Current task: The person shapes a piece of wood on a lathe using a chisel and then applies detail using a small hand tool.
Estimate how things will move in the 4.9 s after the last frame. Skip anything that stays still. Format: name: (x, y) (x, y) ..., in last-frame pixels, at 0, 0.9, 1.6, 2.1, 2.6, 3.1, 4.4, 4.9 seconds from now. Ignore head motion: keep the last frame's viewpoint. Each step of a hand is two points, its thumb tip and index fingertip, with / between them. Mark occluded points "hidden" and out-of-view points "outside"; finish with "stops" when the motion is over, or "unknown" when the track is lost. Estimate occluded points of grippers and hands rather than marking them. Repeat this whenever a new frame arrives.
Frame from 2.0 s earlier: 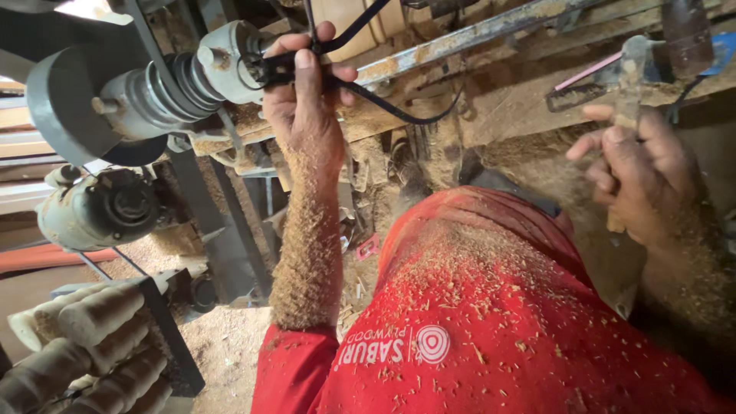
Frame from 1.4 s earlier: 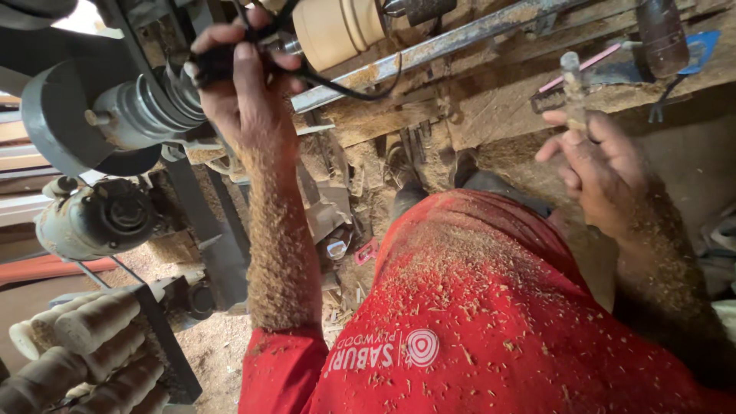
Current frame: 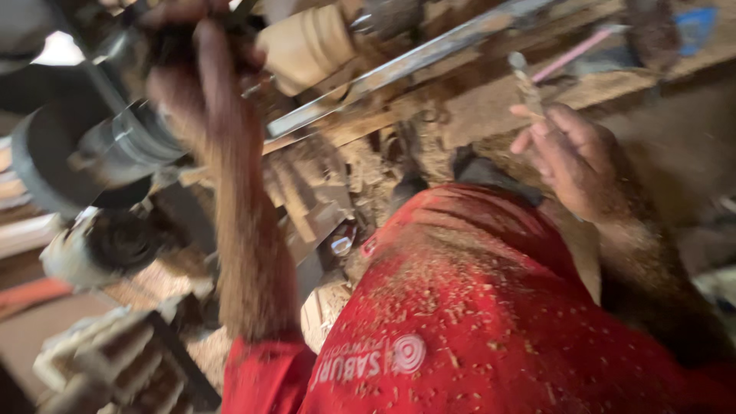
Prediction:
black metal calipers: (228, 44) (414, 46) (440, 73) stops
small flat pointed turning tool: (534, 103) (534, 142) (507, 116) (491, 100) stops
wide chisel with red neck and wooden handle: (651, 25) (651, 25) (651, 25) (652, 64) (349, 165) (348, 153) (340, 140) (342, 141)
left hand: (207, 28)/(211, 18) (448, 101)/(463, 66) (409, 192)/(405, 169) (408, 169)/(404, 152) (380, 104)/(398, 94) (377, 93)/(402, 89) (374, 88)/(404, 79) (376, 89)/(406, 80)
right hand: (539, 123)/(513, 114) (536, 158)/(530, 135) (565, 45)/(577, 18) (660, 127)/(707, 97) (421, 219)/(431, 159) (410, 215)/(428, 155) stops

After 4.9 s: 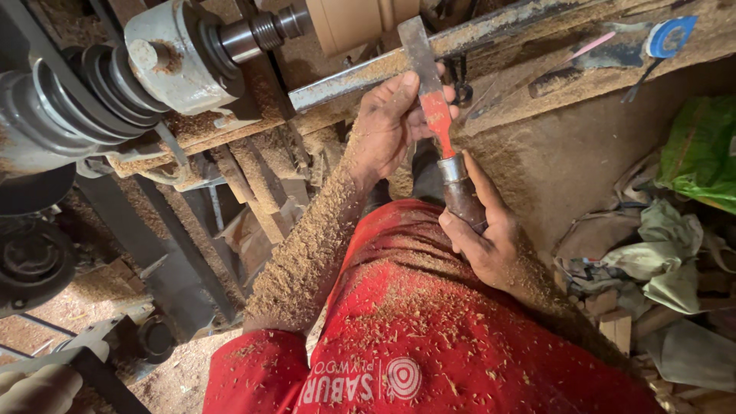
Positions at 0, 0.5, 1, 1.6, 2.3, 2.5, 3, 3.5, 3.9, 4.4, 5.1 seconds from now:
small flat pointed turning tool: (497, 101) (497, 101) (497, 101) (497, 101) (497, 101) (497, 101) (497, 101) (497, 101) (497, 101) (497, 101) (526, 124)
wide chisel with red neck and wooden handle: (445, 143) (450, 144) (450, 142) (450, 141) (453, 143) (453, 142) (456, 143) (459, 142) (462, 143) (712, 76) (690, 46)
left hand: (409, 78)/(438, 71) (415, 79)/(445, 74) (413, 76)/(445, 73) (414, 76)/(445, 71) (418, 76)/(449, 75) (419, 75)/(449, 74) (421, 76)/(452, 75) (424, 77)/(453, 76) (418, 78)/(445, 78) (476, 154)/(485, 150) (470, 198)/(478, 187)
right hand: (447, 219)/(468, 154) (449, 220)/(473, 154) (451, 217)/(472, 153) (449, 218)/(470, 152) (454, 216)/(472, 155) (454, 217)/(473, 155) (457, 217)/(476, 155) (460, 218)/(480, 153) (467, 222)/(484, 159) (669, 137)/(681, 113) (581, 116)/(584, 121)

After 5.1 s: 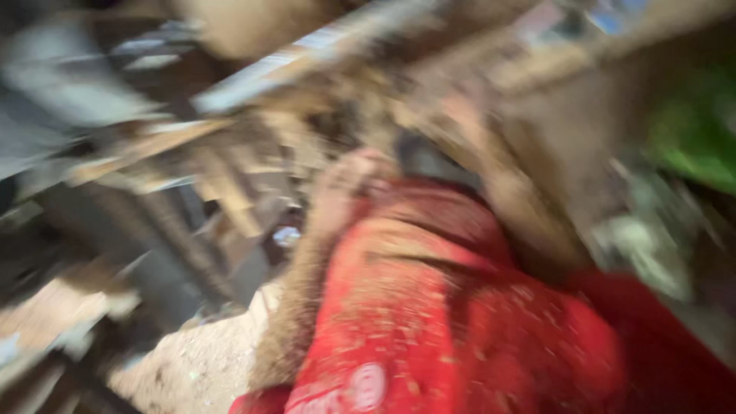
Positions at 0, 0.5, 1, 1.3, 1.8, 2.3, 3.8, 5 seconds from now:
small flat pointed turning tool: (457, 93) (469, 105) (333, 123) (316, 107) (318, 107) (317, 105) (320, 110) (320, 112)
left hand: (365, 168)/(377, 157) (314, 151)/(330, 136) (237, 107)/(267, 98) (209, 81)/(245, 85) (211, 80)/(248, 91) (214, 81)/(246, 96) (222, 87)/(253, 103) (222, 87)/(254, 101)
right hand: (495, 81)/(502, 87) (432, 140)/(430, 137) (283, 167)/(286, 119) (257, 142)/(252, 102) (260, 141)/(256, 103) (256, 142)/(252, 103) (257, 142)/(252, 106) (262, 142)/(257, 106)

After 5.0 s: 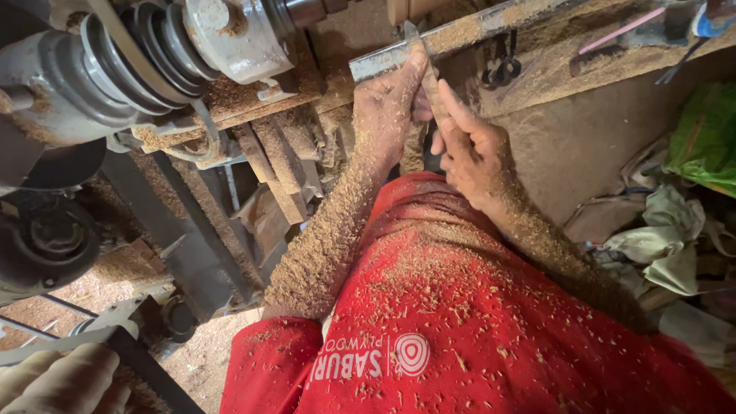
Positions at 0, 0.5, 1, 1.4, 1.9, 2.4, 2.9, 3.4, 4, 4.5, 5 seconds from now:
small flat pointed turning tool: (435, 99) (435, 96) (408, 117) (419, 103) (420, 97) (421, 94) (411, 104) (409, 91) (415, 85) (445, 84) (411, 97)
left hand: (416, 59)/(434, 79) (417, 56)/(435, 77) (404, 56)/(409, 103) (391, 59)/(415, 78) (391, 51)/(414, 81) (392, 52)/(415, 77) (390, 55)/(412, 76) (391, 41)/(409, 73) (392, 40)/(411, 67) (407, 43)/(431, 72) (412, 76)/(428, 89)
right hand: (444, 124)/(440, 85) (444, 123)/(440, 84) (408, 133)/(418, 75) (425, 126)/(422, 83) (429, 122)/(423, 77) (430, 114)/(423, 74) (413, 126)/(415, 84) (408, 111)/(411, 65) (420, 108)/(415, 62) (458, 99)/(446, 63) (421, 131)/(421, 75)

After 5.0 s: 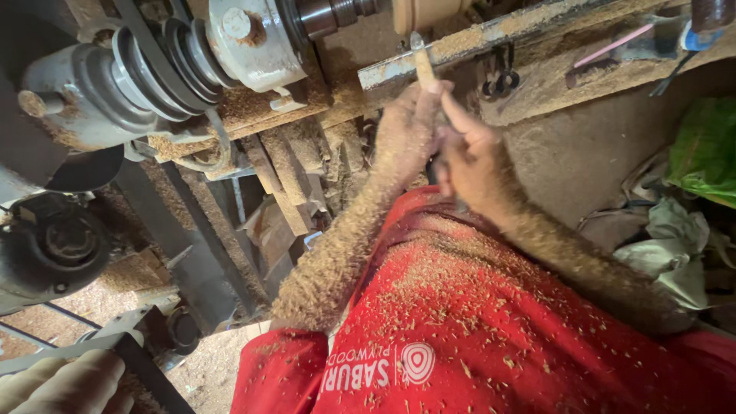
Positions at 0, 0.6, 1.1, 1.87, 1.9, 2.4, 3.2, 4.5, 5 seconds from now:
small flat pointed turning tool: (435, 106) (383, 119) (432, 116) (450, 97) (453, 97) (469, 85) (433, 117) (428, 112) (438, 98)
left hand: (436, 87)/(450, 99) (398, 59)/(405, 91) (405, 80)/(426, 96) (422, 66)/(442, 85) (424, 66)/(444, 83) (424, 60)/(449, 78) (435, 97)/(444, 102) (409, 73)/(426, 98) (414, 67)/(433, 89)
right hand: (444, 138)/(445, 85) (385, 113)/(382, 84) (438, 141)/(438, 96) (462, 121)/(454, 82) (466, 120)/(456, 80) (490, 95)/(470, 68) (440, 139)/(435, 91) (434, 127)/(434, 87) (451, 116)/(443, 80)

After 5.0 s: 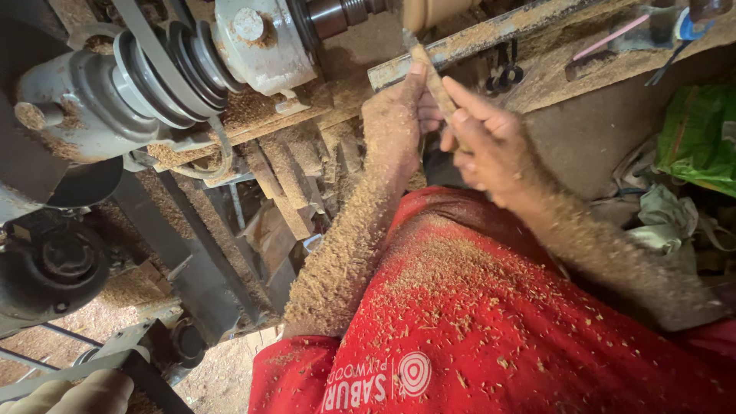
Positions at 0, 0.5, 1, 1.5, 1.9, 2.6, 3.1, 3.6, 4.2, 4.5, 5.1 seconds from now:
small flat pointed turning tool: (442, 99) (466, 85) (474, 85) (421, 127) (381, 126) (435, 116) (459, 98) (473, 90) (420, 134) (381, 128) (484, 128)
left hand: (415, 68)/(435, 88) (427, 65)/(446, 78) (437, 66)/(455, 78) (422, 92)/(425, 114) (392, 81)/(389, 113) (411, 81)/(429, 103) (427, 76)/(447, 92) (439, 69)/(459, 83) (417, 88)/(421, 114) (394, 74)/(394, 103) (477, 103)/(480, 117)
right hand: (457, 117)/(447, 80) (487, 97)/(464, 70) (496, 97)/(475, 69) (421, 148)/(428, 89) (378, 138)/(409, 74) (439, 132)/(439, 90) (472, 114)/(452, 81) (492, 106)/(475, 73) (417, 145)/(427, 89) (372, 133)/(389, 75) (497, 160)/(496, 114)

